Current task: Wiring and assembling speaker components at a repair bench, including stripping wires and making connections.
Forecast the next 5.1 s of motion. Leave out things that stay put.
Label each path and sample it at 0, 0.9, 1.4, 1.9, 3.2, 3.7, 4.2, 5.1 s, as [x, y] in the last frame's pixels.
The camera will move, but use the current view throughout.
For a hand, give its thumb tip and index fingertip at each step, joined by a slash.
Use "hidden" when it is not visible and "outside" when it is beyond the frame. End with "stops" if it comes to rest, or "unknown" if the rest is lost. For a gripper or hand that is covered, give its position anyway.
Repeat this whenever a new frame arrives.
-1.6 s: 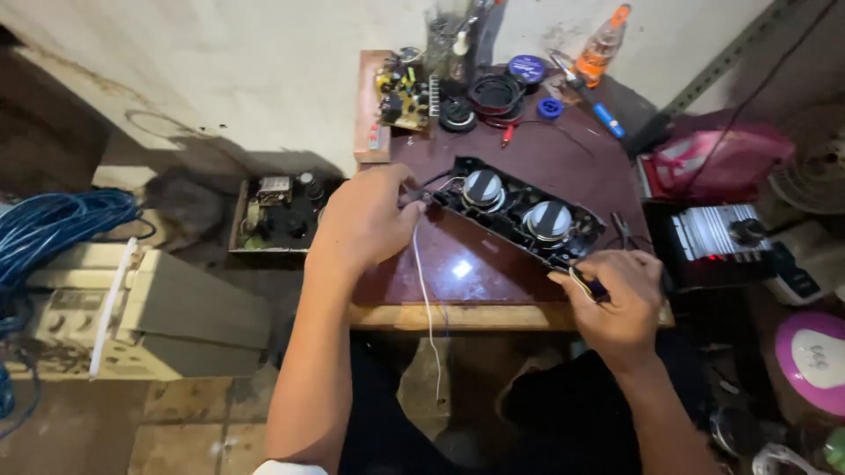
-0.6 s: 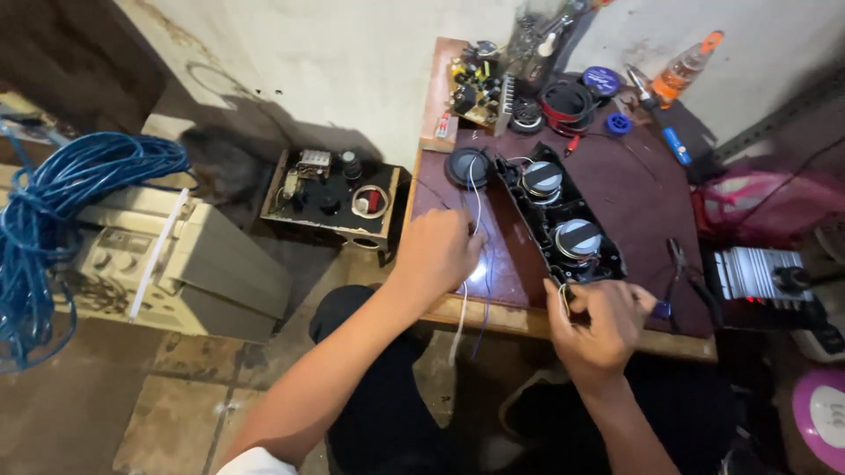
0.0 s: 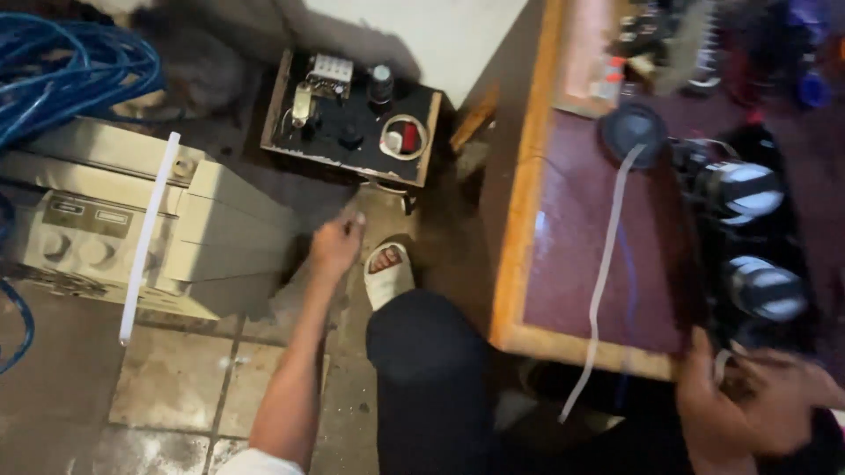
black speaker housing with two drivers: [753, 244] [630, 262] [614, 243] [590, 228] stops
brown tape roll: hidden hidden [496, 205] [493, 197] [466, 192] stops
short thin black wire: [560, 175] [560, 175] hidden hidden [447, 210] outside [465, 50] hidden
yellow and white wire lead: [722, 364] [635, 376] [606, 337] [551, 310] stops
left hand: [360, 220]/[355, 220] [366, 283]/[366, 279] [502, 231]/[502, 225] [485, 216]/[498, 199] [434, 198]/[430, 211] [402, 103]/[401, 102] [461, 69]/[463, 67] [554, 198]/[554, 196]
right hand: [695, 323]/[736, 369] [628, 344]/[654, 367] [613, 322]/[628, 334] [600, 363]/[644, 326] [705, 186]/[704, 176] outside [483, 53]/[496, 75] [662, 292]/[660, 262]

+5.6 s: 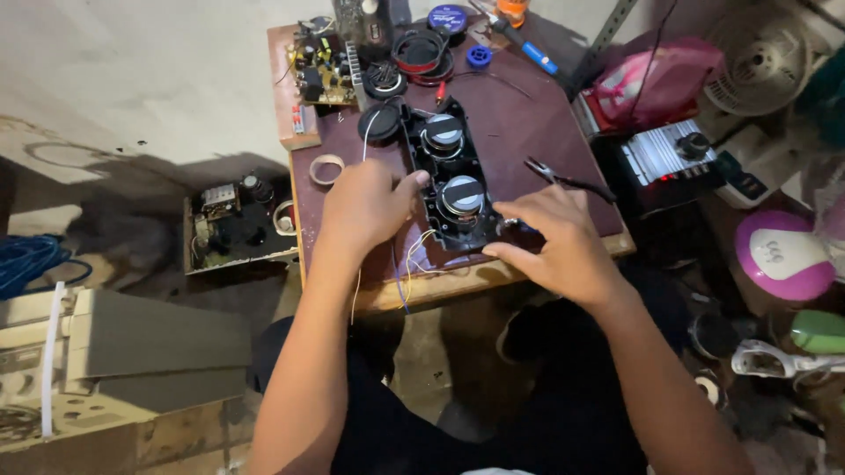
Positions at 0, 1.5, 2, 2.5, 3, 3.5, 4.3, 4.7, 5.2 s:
yellow and white wire lead: [415, 257] [498, 282] [549, 253] [564, 249] [564, 250] [553, 257] [539, 275] [501, 293] [483, 299]
left hand: [419, 180]/[407, 214] [452, 233]/[456, 220] [466, 232]/[467, 222] [470, 234]/[467, 228] [483, 231]/[469, 226] [458, 229]/[460, 221] [433, 215]/[435, 205] [433, 221]/[435, 210] [435, 219]/[435, 212]
right hand: [490, 252]/[494, 210] [495, 240]/[490, 243] [504, 230]/[510, 227] [515, 223]/[520, 216] [511, 224]/[519, 212] [502, 229]/[506, 224] [492, 243]/[490, 244] [482, 259]/[477, 266] [475, 263]/[472, 274]

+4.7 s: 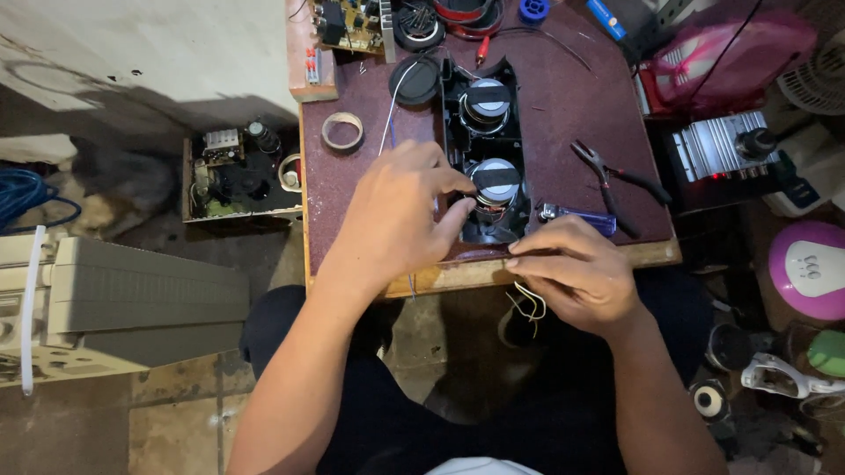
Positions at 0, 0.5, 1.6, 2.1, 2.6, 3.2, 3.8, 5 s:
yellow and white wire lead: [531, 301] [507, 303] [528, 294] [518, 293] [516, 295] [513, 291] [520, 293] [542, 283]
left hand: [463, 209]/[466, 196] [465, 207]/[466, 199] [498, 243]/[476, 184] [494, 232]/[475, 183] [480, 206]/[474, 184] stops
right hand: [517, 263]/[510, 270] [506, 265]/[502, 277] [535, 268]/[531, 260] [552, 224]/[538, 216] [525, 218]/[530, 210] [527, 211]/[530, 210] [528, 213]/[532, 214] [543, 205]/[544, 204]

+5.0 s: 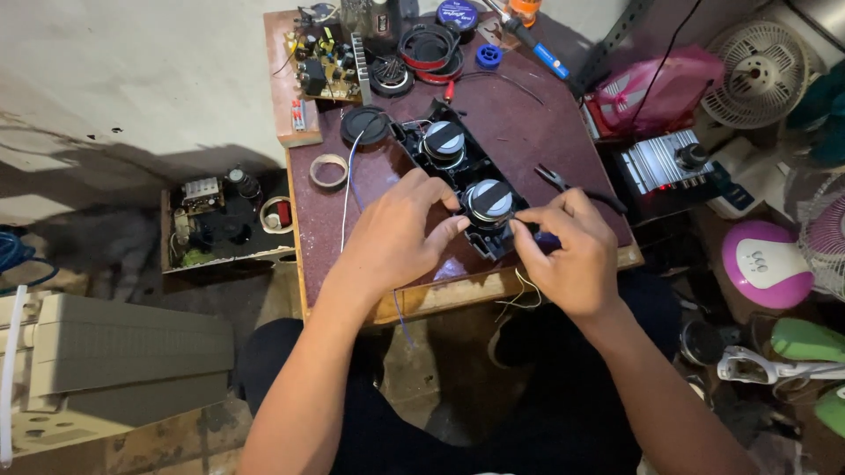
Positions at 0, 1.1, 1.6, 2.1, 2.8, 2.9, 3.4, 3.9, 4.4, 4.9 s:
yellow and white wire lead: [524, 290] [526, 293] [532, 285] [519, 289] [501, 294] stops
left hand: [460, 225]/[451, 207] [459, 225]/[452, 206] [468, 227]/[463, 209] [504, 243]/[509, 223] [478, 241]/[484, 219] [479, 253]/[480, 226] [467, 265]/[484, 229] [474, 267]/[485, 236] [466, 265]/[477, 230] [471, 266]/[484, 238]
right hand: [517, 220]/[518, 219] [511, 235]/[511, 237] [526, 229]/[525, 226] [524, 229]/[518, 224] [518, 252]/[529, 242] [515, 246]/[526, 233] [504, 236]/[510, 234] [500, 243]/[507, 243] stops

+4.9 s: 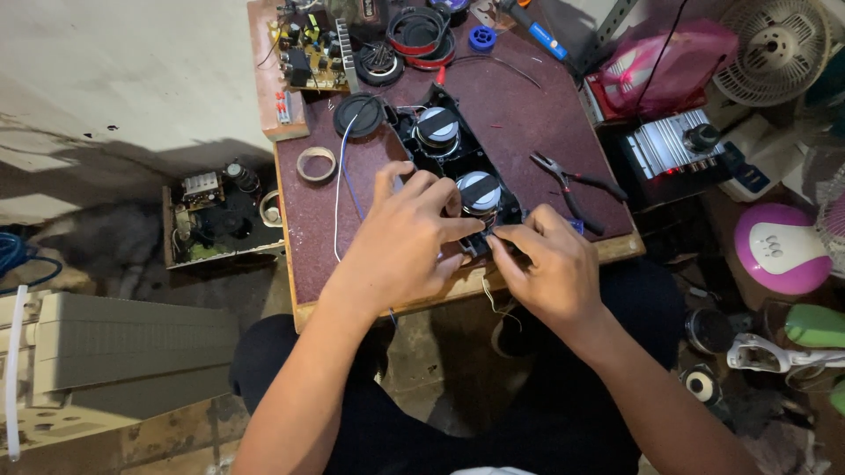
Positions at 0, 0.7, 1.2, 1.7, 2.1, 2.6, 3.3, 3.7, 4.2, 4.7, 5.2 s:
black speaker housing with two drivers: [456, 168] [452, 168] [450, 174] [447, 172] [447, 176] [446, 171] [455, 175] [468, 158] [532, 149] [550, 135] [534, 134]
small blue solder spool: [482, 38] [482, 38] [482, 38] [476, 7] [483, 18] [474, 35] stops
yellow and white wire lead: [488, 290] [471, 299] [471, 299] [471, 299] [471, 299] [471, 299] [471, 299] [471, 299] [508, 275] [511, 270] [493, 259]
left hand: [460, 260]/[472, 230] [457, 262]/[469, 237] [448, 265]/[460, 237] [447, 262]/[464, 234] [447, 265]/[462, 237] [455, 269]/[456, 231] [446, 197]/[421, 204] [453, 190]/[438, 189] [525, 219]/[490, 166] [426, 218]/[404, 175] [452, 168]/[445, 130]
right hand: [491, 235]/[496, 237] [510, 211]/[522, 210] [503, 63]/[507, 49] [472, 9]/[473, 9] [484, 10]/[490, 18] [484, 88]/[482, 71] [478, 166]/[479, 154] [492, 154]/[495, 144] [548, 147]/[546, 154] [550, 123]/[545, 137] [557, 129]/[549, 135]

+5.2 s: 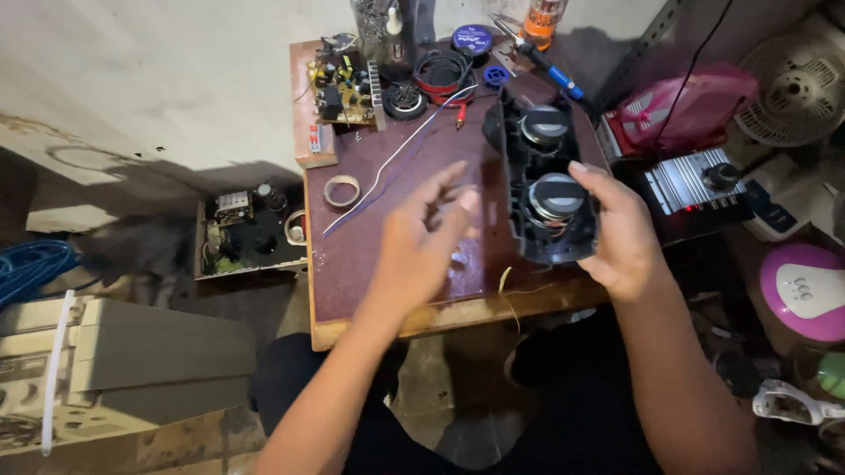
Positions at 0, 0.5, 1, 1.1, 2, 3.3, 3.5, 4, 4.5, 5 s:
black speaker housing with two drivers: [549, 172] [520, 185] [522, 183] [521, 184] [520, 184] [514, 186] [514, 187] [518, 179] stops
yellow and white wire lead: [506, 289] [504, 297] [503, 305] [502, 305] [497, 304] [497, 307] [494, 306] [484, 289] [497, 321] [463, 326]
left hand: [469, 202]/[464, 166] [507, 247]/[469, 169] [507, 246]/[468, 172] [505, 245]/[467, 171] [492, 240]/[493, 233] [483, 236]/[487, 235] [480, 225]/[484, 220] [501, 302]/[463, 279] [502, 293]/[493, 288] [487, 283]/[477, 298]
right hand: [571, 167]/[564, 173] [556, 177]/[556, 178] [558, 183]/[558, 175] [556, 183]/[557, 175] [554, 183]/[559, 171] [537, 186]/[549, 177] [543, 182]/[546, 176] [551, 166]/[550, 171] stops

